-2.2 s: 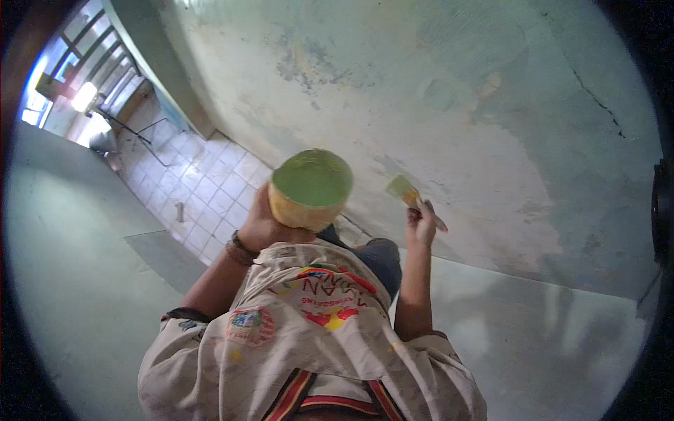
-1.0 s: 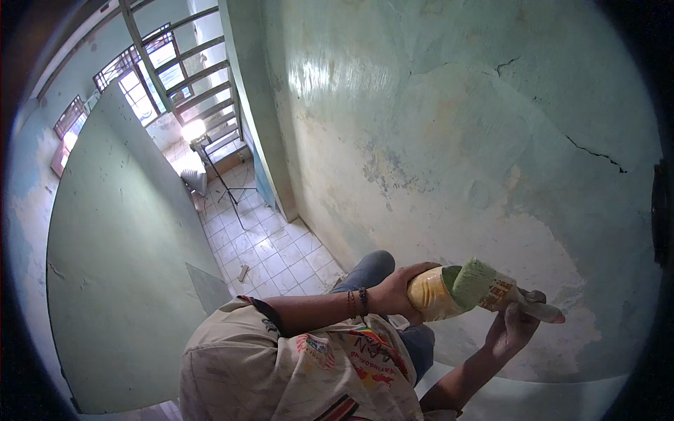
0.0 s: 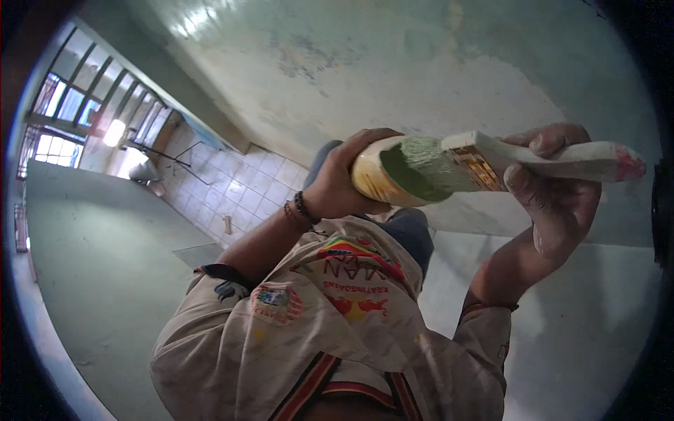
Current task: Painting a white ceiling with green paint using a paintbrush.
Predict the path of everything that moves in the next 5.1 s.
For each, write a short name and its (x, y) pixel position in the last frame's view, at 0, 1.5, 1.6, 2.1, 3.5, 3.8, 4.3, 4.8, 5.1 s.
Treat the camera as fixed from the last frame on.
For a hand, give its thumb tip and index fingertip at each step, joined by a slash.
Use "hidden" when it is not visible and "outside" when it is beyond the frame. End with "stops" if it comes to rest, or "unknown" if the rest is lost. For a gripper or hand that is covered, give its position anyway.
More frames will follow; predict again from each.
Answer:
yellow plastic paint cup: (392, 173) (402, 168) (404, 168) (401, 161) (380, 167) (381, 166) (386, 168) (400, 169) (397, 178)
white-handled paintbrush: (511, 163) (486, 175) (490, 179) (460, 183) (428, 192) (429, 192) (431, 197) (476, 160) (475, 157)
left hand: (394, 207)/(400, 138) (403, 209)/(398, 130) (402, 210)/(399, 131) (396, 212)/(408, 131) (369, 209)/(387, 146) (370, 205)/(387, 141) (374, 207)/(391, 142) (379, 209)/(402, 136) (379, 214)/(408, 144)
right hand: (512, 178)/(536, 146) (459, 182)/(473, 165) (461, 182)/(476, 166) (459, 218)/(461, 187) (411, 210)/(419, 189) (414, 204)/(426, 188) (417, 213)/(428, 191) (472, 168)/(493, 154) (495, 155)/(504, 142)

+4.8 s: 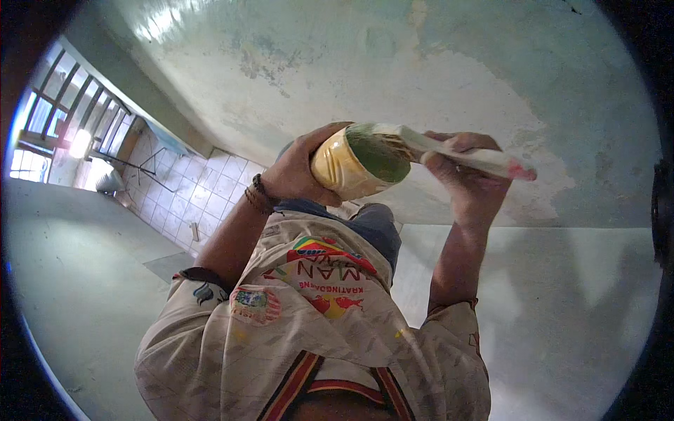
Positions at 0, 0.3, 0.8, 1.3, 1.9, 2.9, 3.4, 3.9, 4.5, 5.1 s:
yellow plastic paint cup: (358, 162) (355, 171) (376, 173) (347, 171) (337, 164) (338, 159) (332, 158) stops
white-handled paintbrush: (434, 148) (433, 146) (440, 138) (504, 40) (574, 19) (575, 5) (577, 50) hidden hidden outside
left hand: (339, 203)/(358, 129) (339, 208)/(364, 137) (359, 212)/(377, 146) (337, 214)/(350, 148) (330, 203)/(338, 144) (333, 201)/(338, 142) (328, 199)/(333, 141) (327, 199)/(334, 142) (326, 196)/(332, 140) (326, 194)/(333, 138)
right hand: (430, 157)/(450, 141) (454, 143)/(463, 129) (461, 137)/(449, 131) (490, 43)/(501, 34) (570, 19)/(569, 14) unknown

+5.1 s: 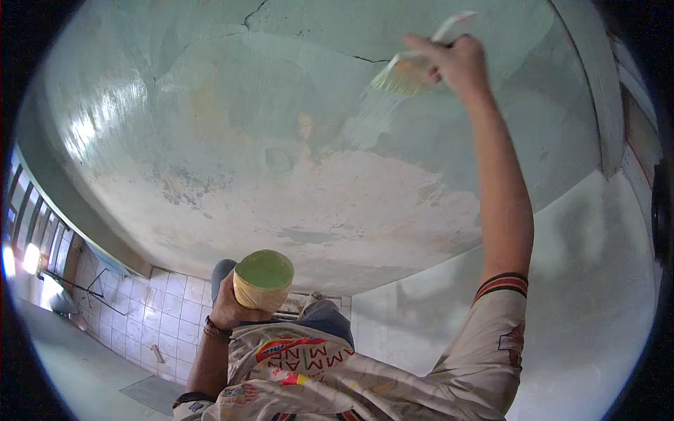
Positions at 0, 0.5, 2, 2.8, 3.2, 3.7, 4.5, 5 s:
yellow plastic paint cup: (263, 280) (262, 279) (259, 282) (258, 285) (253, 289) (254, 287) (246, 283) (247, 281)
white-handled paintbrush: (423, 58) (430, 41) (440, 68) (390, 139) (349, 157) (315, 194) (328, 85) (298, 128)
left hand: (269, 315)/(260, 265) (269, 316)/(257, 265) (265, 316)/(255, 269) (263, 320)/(253, 270) (262, 324)/(251, 274) (261, 320)/(251, 270) (255, 317)/(244, 268) (254, 318)/(243, 268)
right hand: (414, 38)/(431, 50) (413, 21)/(427, 37) (426, 55)/(437, 64) (374, 155)/(381, 151) (354, 167)/(350, 164) (321, 190)/(317, 190) (325, 101)/(322, 101) (301, 133)/(301, 131)

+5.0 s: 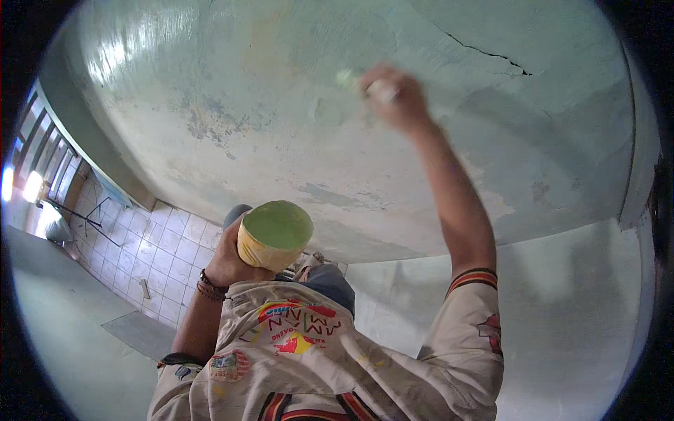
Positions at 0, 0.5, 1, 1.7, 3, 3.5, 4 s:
yellow plastic paint cup: (275, 235) (271, 233) (281, 236) (285, 237) (278, 239) (262, 242) (256, 237)
white-handled paintbrush: (368, 85) (374, 120) (423, 100) (383, 129) (345, 151) (327, 178) (341, 162)
left hand: (274, 276)/(272, 219) (271, 273)/(268, 215) (281, 277)/(280, 221) (286, 278)/(284, 220) (277, 282)/(278, 220) (262, 285)/(257, 221) (261, 281)/(251, 221)
right hand: (369, 91)/(369, 89) (374, 116)/(376, 117) (410, 111)/(413, 109) (385, 133)/(384, 131) (350, 148)/(346, 146) (328, 178)/(330, 176) (335, 171)/(336, 168)

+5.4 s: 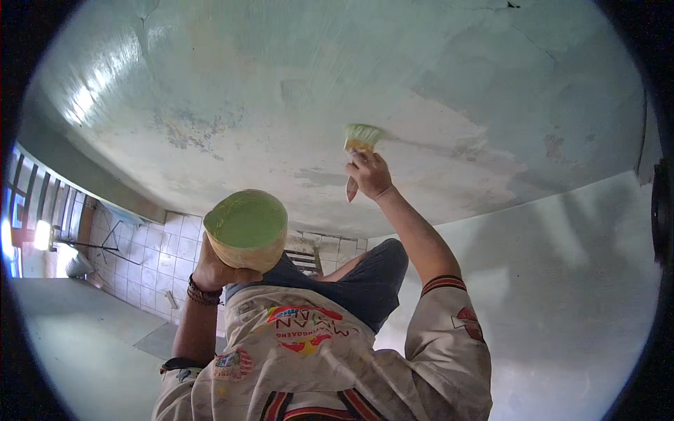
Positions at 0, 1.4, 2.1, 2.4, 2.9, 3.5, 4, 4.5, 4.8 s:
yellow plastic paint cup: (246, 230) (259, 247) (216, 261) (224, 265) (232, 267) (309, 229) (308, 237) (323, 229) (348, 234)
white-handled paintbrush: (357, 159) (322, 147) (349, 186) (425, 214) (420, 218) (403, 225) (374, 223) (410, 218) (459, 204)
left hand: (261, 275)/(250, 215) (254, 292)/(249, 222) (233, 308)/(217, 261) (240, 314)/(228, 273) (247, 314)/(232, 265) (301, 281)/(298, 209) (313, 281)/(313, 223) (325, 272)/(325, 219) (342, 275)/(343, 208)
right hand: (353, 165)/(354, 158) (322, 151)/(322, 151) (346, 182)/(357, 182) (430, 214)/(443, 214) (436, 225)/(449, 229) (414, 230)/(413, 230) (384, 223)/(380, 223) (423, 226)/(423, 217) (478, 223)/(486, 203)

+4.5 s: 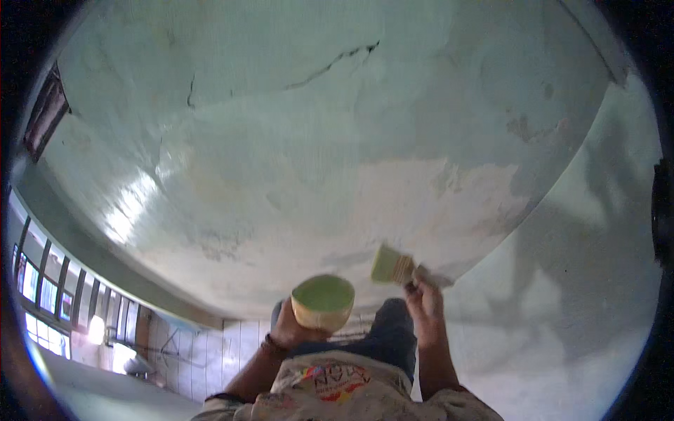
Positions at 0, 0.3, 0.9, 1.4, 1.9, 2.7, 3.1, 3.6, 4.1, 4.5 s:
yellow plastic paint cup: (322, 303) (337, 302) (328, 310) (329, 311) (325, 308) (319, 305) (318, 304) (316, 302) (310, 302) (310, 300)
white-handled paintbrush: (409, 272) (413, 247) (356, 297) (355, 314) (346, 314) (346, 326) (346, 323) (345, 319) (341, 317) (338, 316)
left hand: (330, 337)/(323, 295) (338, 336)/(330, 283) (335, 333)/(315, 281) (341, 327)/(315, 281) (334, 338)/(314, 285) (327, 341)/(329, 295) unknown
right hand: (422, 275)/(422, 267) (437, 257)/(442, 235) (358, 308)/(361, 286) (337, 325)/(331, 314) (334, 319)/(330, 310) (347, 343)/(332, 328) (350, 347)/(335, 322) (346, 343)/(336, 321) (341, 339)/(332, 320) (339, 338)/(330, 319)

